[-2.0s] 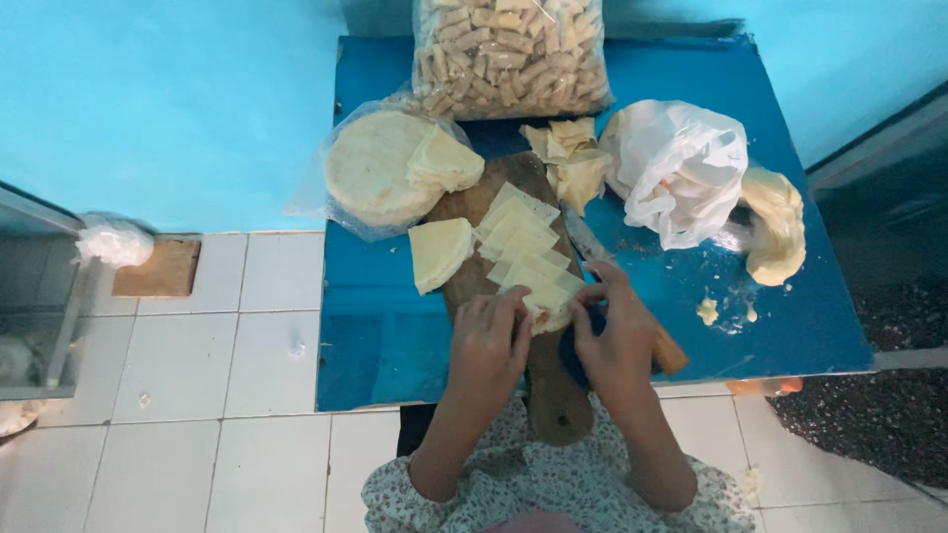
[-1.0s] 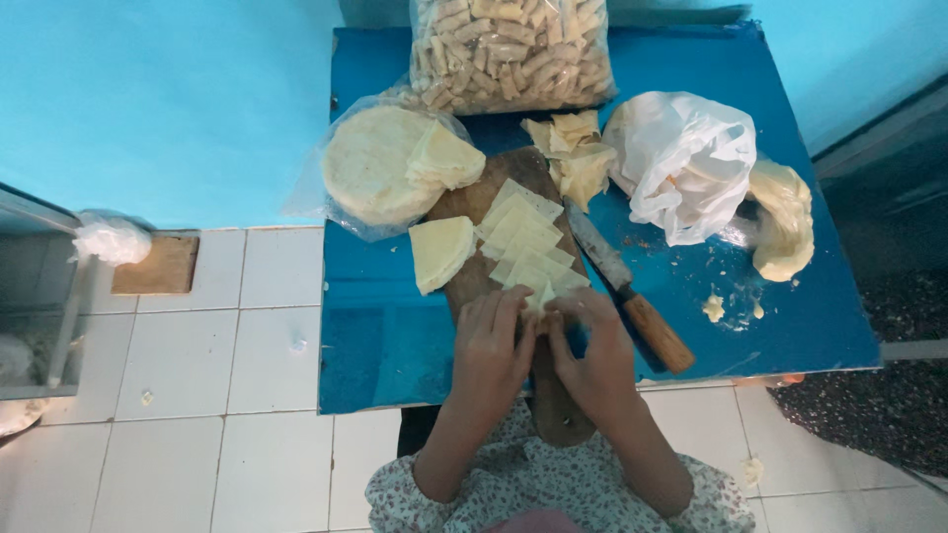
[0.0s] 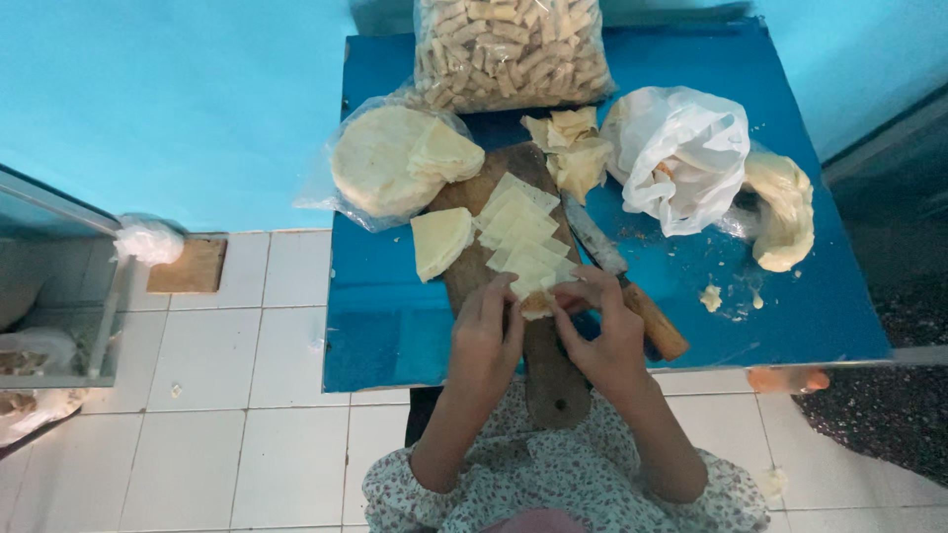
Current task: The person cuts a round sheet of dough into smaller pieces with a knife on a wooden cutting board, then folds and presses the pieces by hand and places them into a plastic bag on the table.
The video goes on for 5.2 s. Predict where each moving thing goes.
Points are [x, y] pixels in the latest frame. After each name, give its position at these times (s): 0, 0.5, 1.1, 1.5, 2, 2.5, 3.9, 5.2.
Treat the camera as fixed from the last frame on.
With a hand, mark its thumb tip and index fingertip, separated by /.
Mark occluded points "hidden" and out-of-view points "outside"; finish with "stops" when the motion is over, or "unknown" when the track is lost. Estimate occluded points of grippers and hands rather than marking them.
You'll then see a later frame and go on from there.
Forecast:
thin pale dough wrapper: [535, 301] [535, 296] [533, 294] [529, 293] [527, 287] [523, 279] [524, 270] [519, 246]
left hand: [518, 307]/[514, 278] [527, 312]/[528, 288] [524, 312]/[526, 274] [517, 298]/[516, 259] [520, 296]/[516, 266] [512, 297]/[518, 266] [520, 294]/[516, 276] [527, 286]/[506, 237]
right hand: [556, 310]/[578, 272] [545, 318]/[554, 284] [547, 319]/[548, 263] [545, 297]/[538, 244] [545, 308]/[536, 265] [548, 288]/[528, 240] [543, 287]/[522, 250] [540, 257]/[531, 225]

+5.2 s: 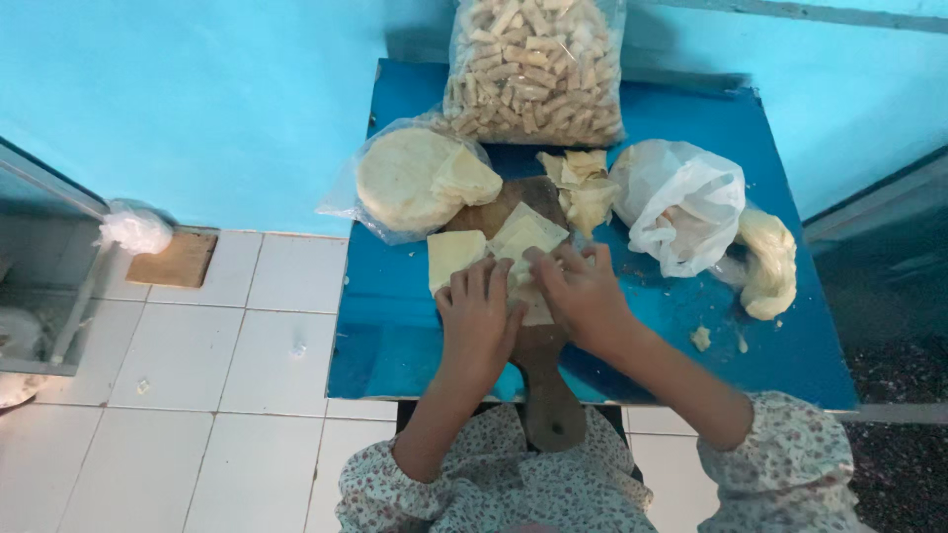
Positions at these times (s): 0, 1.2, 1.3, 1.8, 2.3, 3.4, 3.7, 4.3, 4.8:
small white plastic spoon: hidden hidden hidden [672, 221] [666, 221] [696, 240] [604, 293] [559, 313] [730, 240]
left hand: [523, 310]/[508, 261] [529, 303]/[514, 275] [525, 305]/[511, 283] [510, 311]/[495, 294] [503, 315]/[487, 294] [498, 314]/[488, 286] [499, 315]/[487, 285] [515, 315]/[504, 287] [521, 317]/[520, 290]
right hand: [539, 284]/[534, 252] outside [740, 60]/[770, 38] [684, 236]/[694, 213] [679, 217]/[690, 196] [729, 249]/[777, 229] [645, 294]/[679, 264] [601, 337]/[593, 322] [752, 248]/[804, 234]

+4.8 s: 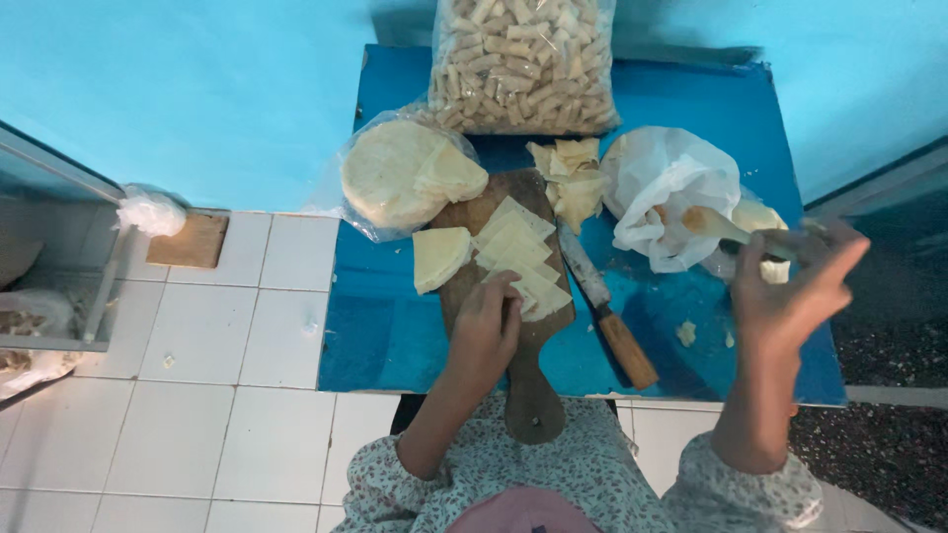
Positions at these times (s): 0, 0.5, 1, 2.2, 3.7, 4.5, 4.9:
thin pale dough wrapper: [542, 301] [539, 298] [526, 294] [530, 299] [531, 296] [527, 285] [524, 286]
small white plastic spoon: [727, 230] [674, 233] stops
left hand: [515, 305]/[514, 279] [519, 311]/[517, 281] [523, 308]/[519, 279] [522, 319]/[527, 279] [516, 319]/[525, 270] [518, 303]/[516, 249] [511, 299]/[518, 256]
right hand: [751, 237]/[804, 225] [567, 304]/[587, 281] [538, 310]/[554, 292] [546, 311]/[554, 279] [542, 322]/[547, 280] [533, 298]/[534, 254] [531, 300]/[535, 256]

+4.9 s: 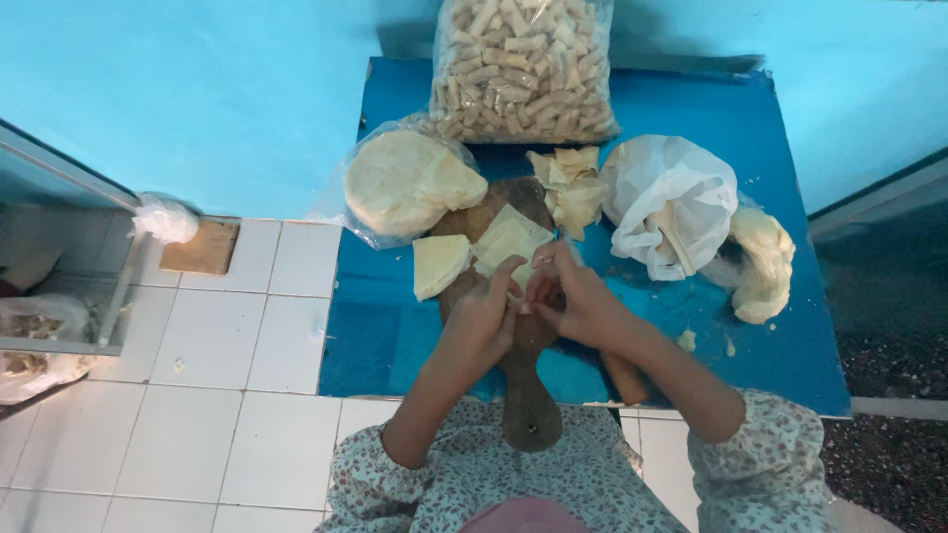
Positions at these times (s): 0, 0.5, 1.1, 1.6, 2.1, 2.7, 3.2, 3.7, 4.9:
thin pale dough wrapper: [523, 293] [521, 294] [521, 302] [523, 300] [524, 296] [520, 292] [508, 269] [514, 265] hidden
left hand: [513, 306]/[520, 263] [516, 310]/[518, 283] [512, 313]/[515, 303] [510, 305]/[510, 297] [509, 303]/[508, 295] [507, 299]/[508, 289] [498, 289]/[496, 262] [503, 290]/[502, 262] [516, 287]/[508, 263]
right hand: [533, 307]/[537, 263] [536, 320]/[538, 300] [535, 314]/[541, 287] [529, 311]/[534, 284] [529, 305]/[531, 288] [538, 307]/[533, 293] [542, 295]/[523, 270] [536, 273]/[527, 255] [691, 5]/outside

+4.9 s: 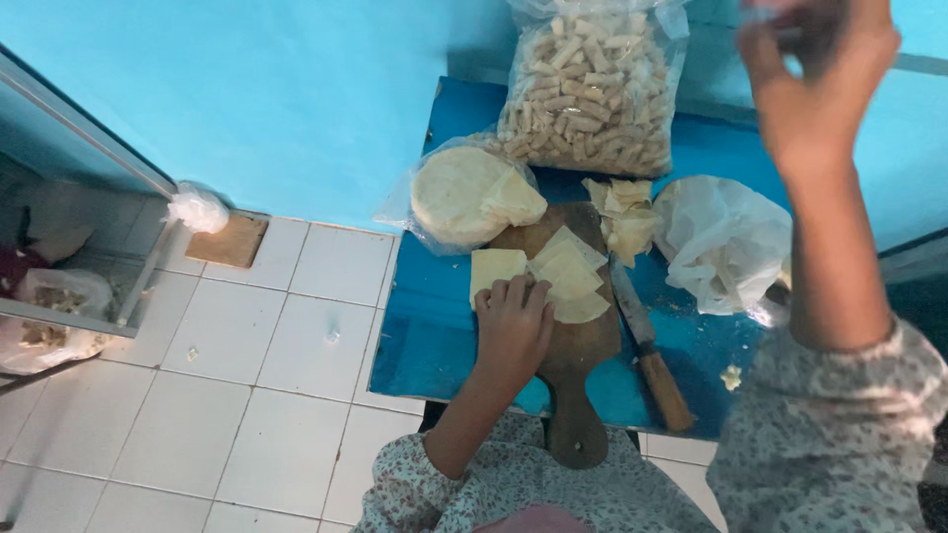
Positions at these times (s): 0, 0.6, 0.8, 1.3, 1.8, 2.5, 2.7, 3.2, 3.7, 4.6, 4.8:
small white plastic spoon: hidden [717, 265] [737, 260] [734, 284] [736, 274] [738, 260] [728, 290] [581, 302] [603, 304] [726, 269] [726, 269]
left hand: [550, 309]/[545, 284] [540, 315]/[525, 296] [538, 316]/[532, 307] [530, 309]/[524, 292] [530, 312]/[523, 291] [529, 311]/[524, 289] [530, 311]/[524, 289] [535, 312]/[528, 287] [542, 311]/[541, 292] [552, 322]/[559, 298] [553, 323]/[559, 300]
right hand: [766, 59]/[807, 20] [717, 286]/[740, 263] [742, 272]/[763, 256] [742, 292]/[775, 272] [771, 296]/[817, 282] [771, 273]/[821, 258] [769, 309]/[822, 289] [623, 318]/[633, 308] [654, 333]/[664, 326] [590, 316]/[598, 288] [590, 314]/[596, 276]

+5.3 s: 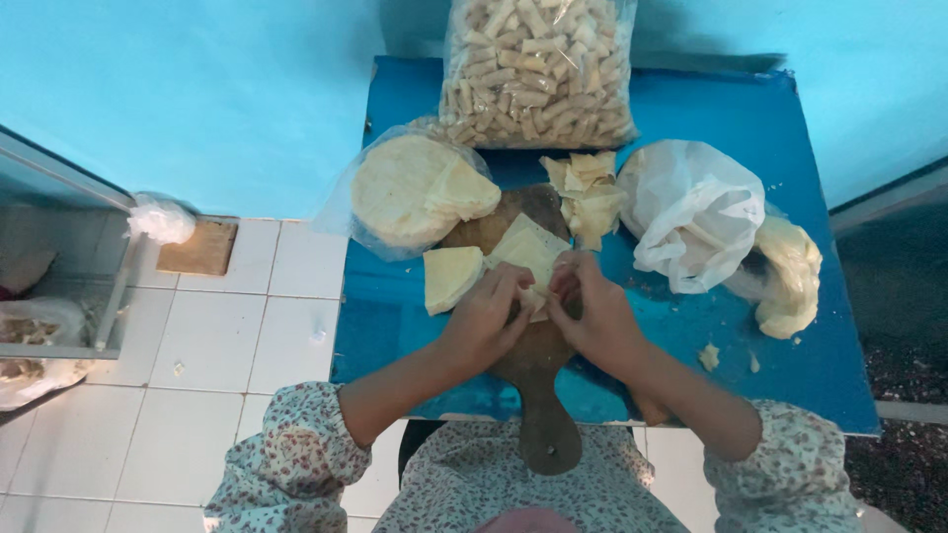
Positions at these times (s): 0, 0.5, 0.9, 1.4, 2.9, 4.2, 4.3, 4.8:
thin pale dough wrapper: [536, 299] [537, 301] [533, 302] [531, 295] [533, 282] [522, 251] [531, 256] hidden
left hand: [528, 309]/[528, 282] [529, 310]/[531, 292] [529, 331]/[535, 287] [525, 303]/[530, 273] [521, 298]/[523, 287] [513, 273]/[515, 237] [523, 273]/[513, 230] [529, 260]/[509, 215]
right hand: [548, 302]/[560, 267] [549, 321]/[556, 281] [552, 317]/[551, 293] [550, 303]/[560, 274] [551, 291]/[542, 269] [543, 264]/[537, 238] [545, 261]/[552, 213] unknown

